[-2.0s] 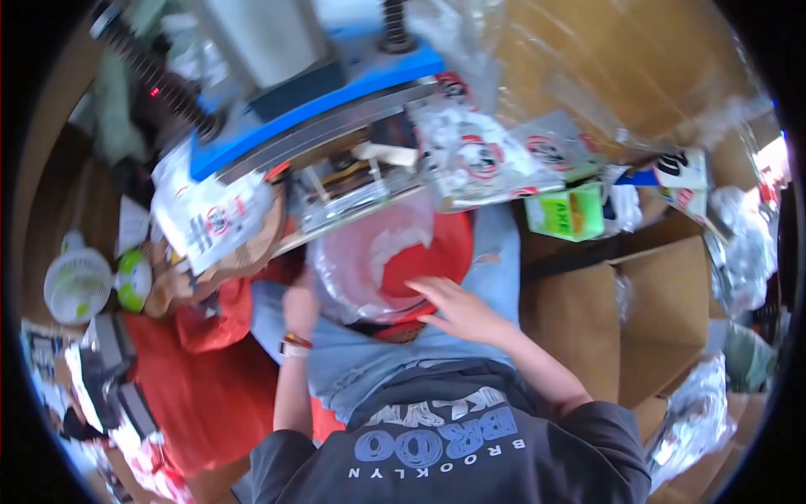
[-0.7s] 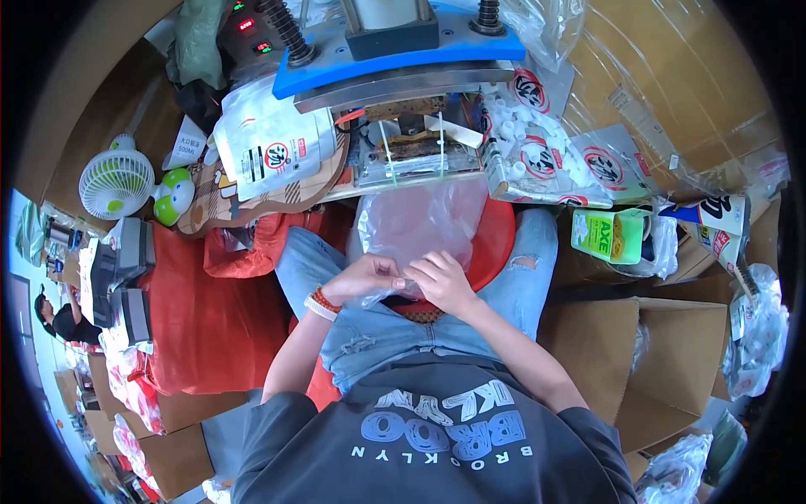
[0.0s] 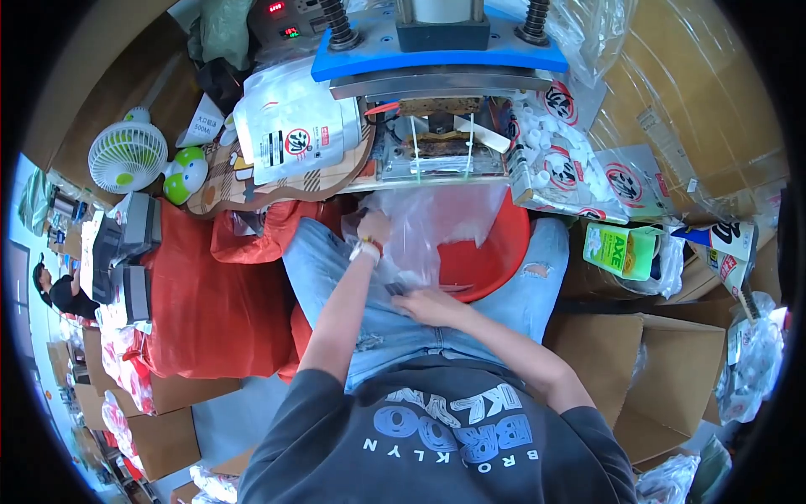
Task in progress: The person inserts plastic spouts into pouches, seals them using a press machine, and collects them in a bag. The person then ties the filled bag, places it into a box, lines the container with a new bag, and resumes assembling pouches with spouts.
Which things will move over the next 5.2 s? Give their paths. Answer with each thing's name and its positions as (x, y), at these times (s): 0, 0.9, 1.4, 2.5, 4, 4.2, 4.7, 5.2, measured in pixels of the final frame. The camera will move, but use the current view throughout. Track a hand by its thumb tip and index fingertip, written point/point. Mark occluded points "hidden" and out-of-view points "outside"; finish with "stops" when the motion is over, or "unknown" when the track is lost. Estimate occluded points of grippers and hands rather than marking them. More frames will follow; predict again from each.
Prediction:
clear plastic bag: (413, 233) (443, 238) (438, 240) (455, 246) (438, 233) stops
left hand: (388, 216)/(375, 219) (394, 212)/(379, 200) (394, 200)/(379, 186) (395, 183)/(389, 182) (90, 266)/(89, 263) (84, 268)/(90, 265) (84, 273)/(92, 274) (88, 285)/(90, 283)
right hand: (402, 312)/(397, 305) (503, 224)/(512, 209) (520, 251)/(519, 247) (528, 201)/(537, 191) outside outside outside outside

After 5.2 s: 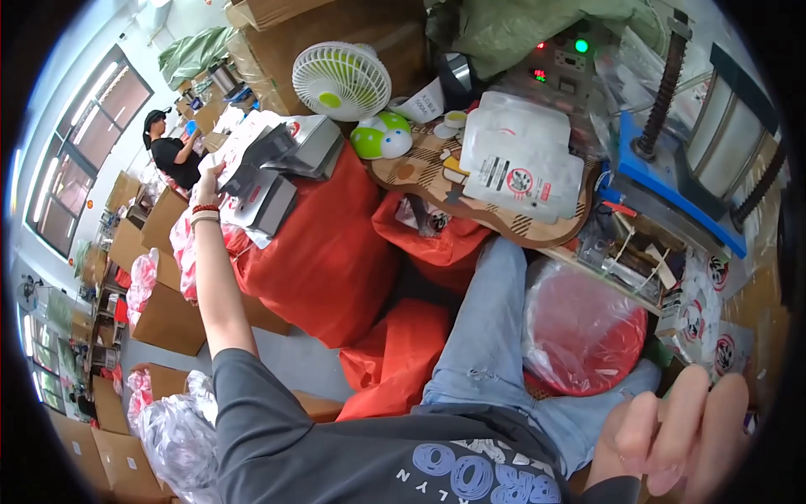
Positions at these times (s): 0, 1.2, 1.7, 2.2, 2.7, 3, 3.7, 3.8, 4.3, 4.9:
bundle of silver printed pouches: (242, 141) (228, 132) (489, 352) (501, 331) (540, 362) (554, 374) (521, 155) (522, 131) (524, 152) (523, 151)
pile of silver printed pouches: (521, 157) (521, 157) (521, 157) (521, 157) (521, 157) (521, 157) (534, 110) (568, 163) (529, 109) (529, 109)
left hand: (222, 162)/(224, 161) (216, 171)/(213, 136) (464, 381)/(460, 328) (493, 332)/(458, 302) (516, 347)/(510, 304) (537, 352)/(539, 320) (504, 147)/(490, 135) (501, 127)/(482, 115) (505, 149)/(476, 122) (505, 145)/(488, 124)
right hand: outside/(687, 494) (578, 331)/(510, 280) (518, 358)/(517, 338) (503, 363)/(535, 335) (558, 348)/(539, 341) (553, 362)/(532, 353) (702, 452)/(712, 444) (704, 441)/(713, 435) (701, 421)/(702, 421) (531, 259)/(577, 225)

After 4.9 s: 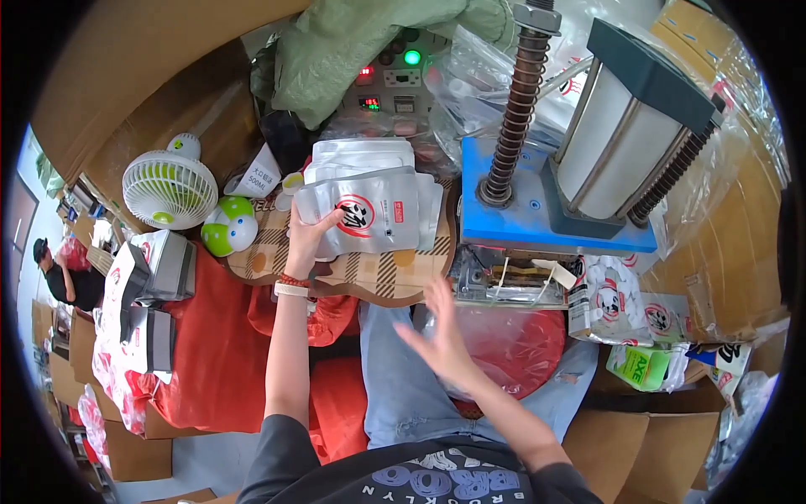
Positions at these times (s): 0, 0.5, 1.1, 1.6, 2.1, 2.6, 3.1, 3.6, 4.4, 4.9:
bundle of silver printed pouches: (360, 214) (358, 194) (381, 197) (388, 208) stops
silver pouch with red logo: hidden hidden hidden (380, 219) (410, 292) (492, 361) (516, 336) (518, 322) hidden hidden
silver pouch with red logo: hidden hidden hidden hidden (388, 222) (388, 222) (388, 222) (386, 225) (527, 341) (526, 319)
white plastic spout: hidden hidden hidden hidden (630, 322) (582, 297) (529, 271) hidden hidden hidden
white plastic spout: hidden hidden hidden hidden hidden hidden hidden (602, 322) (535, 308) hidden
left hand: (340, 212)/(318, 191) (342, 199)/(315, 180) (382, 201)/(359, 163) (400, 222)/(376, 193) (416, 315)/(423, 303) (477, 383)/(497, 370) (513, 324)/(515, 322) (433, 278)/(412, 239) (510, 351)/(508, 348) (460, 270)/(448, 263)
right hand: (402, 331)/(441, 278) (377, 226)/(418, 170) (426, 355)/(425, 331) (600, 300)/(604, 288) (628, 323)/(624, 314) (542, 399)/(550, 394) (624, 324)/(637, 298) (595, 335)/(598, 319) (561, 353)/(579, 311) (594, 319)/(593, 310)

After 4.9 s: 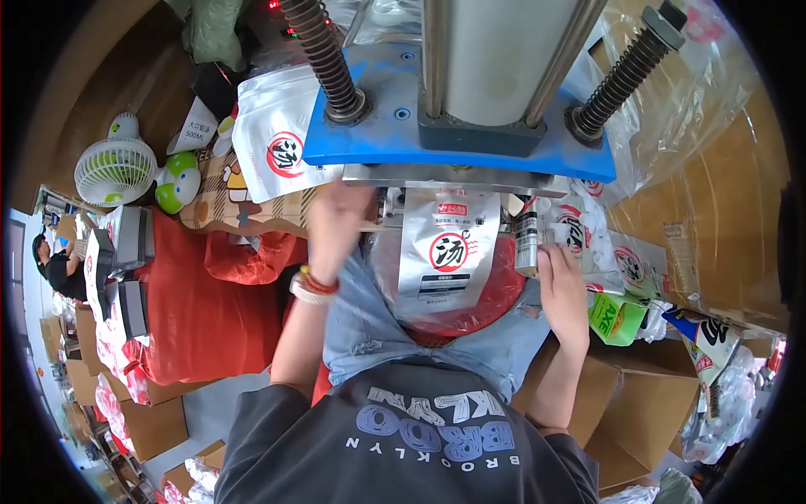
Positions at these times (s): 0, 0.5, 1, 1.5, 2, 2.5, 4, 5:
silver pouch with red logo: (285, 154) (329, 244) (449, 290) (452, 256) (452, 256) hidden hidden hidden
silver pouch with red logo: hidden (285, 159) (285, 159) (280, 153) (351, 273) (457, 286) hidden (474, 280)
silver pouch with red logo: hidden hidden hidden hidden (283, 159) (283, 159) (450, 303) (471, 271)
white plastic spout: hidden (522, 318) (460, 214) hidden hidden hidden hidden hidden
white plastic spout: hidden hidden hidden hidden (463, 310) (457, 197) hidden hidden
left hand: (373, 196)/(363, 189) (322, 274)/(334, 256) (429, 269)/(429, 266) (353, 188)/(326, 166) (340, 296)/(355, 281) (434, 257)/(438, 257) (428, 287)/(429, 294) (328, 153)/(316, 134)
right hand: (543, 257)/(544, 245) (492, 323)/(521, 302) (498, 292)/(530, 238) (542, 271)/(545, 259) (465, 329)/(480, 312) (533, 263)/(562, 220) (508, 314)/(534, 270) (470, 290)/(466, 285)

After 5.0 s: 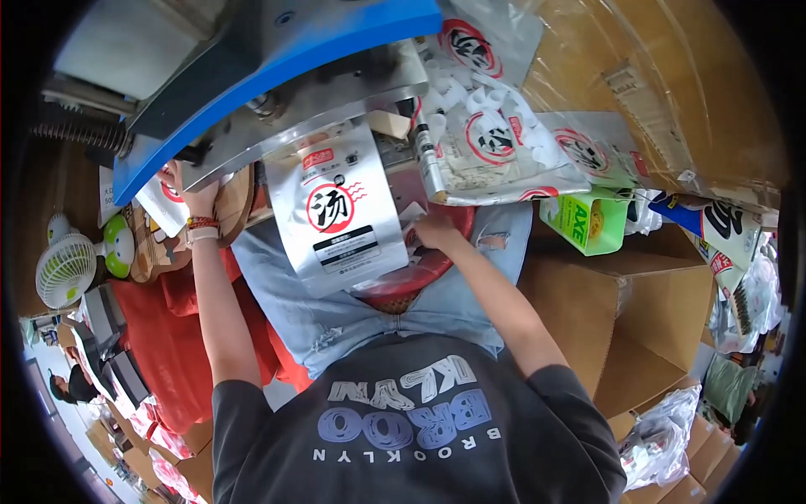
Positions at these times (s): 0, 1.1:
silver pouch with red logo: (412, 223) (381, 356)
left hand: (217, 157)/(198, 146) (293, 297)/(313, 286)
right hand: (421, 233)/(416, 228) (432, 325)/(421, 303)

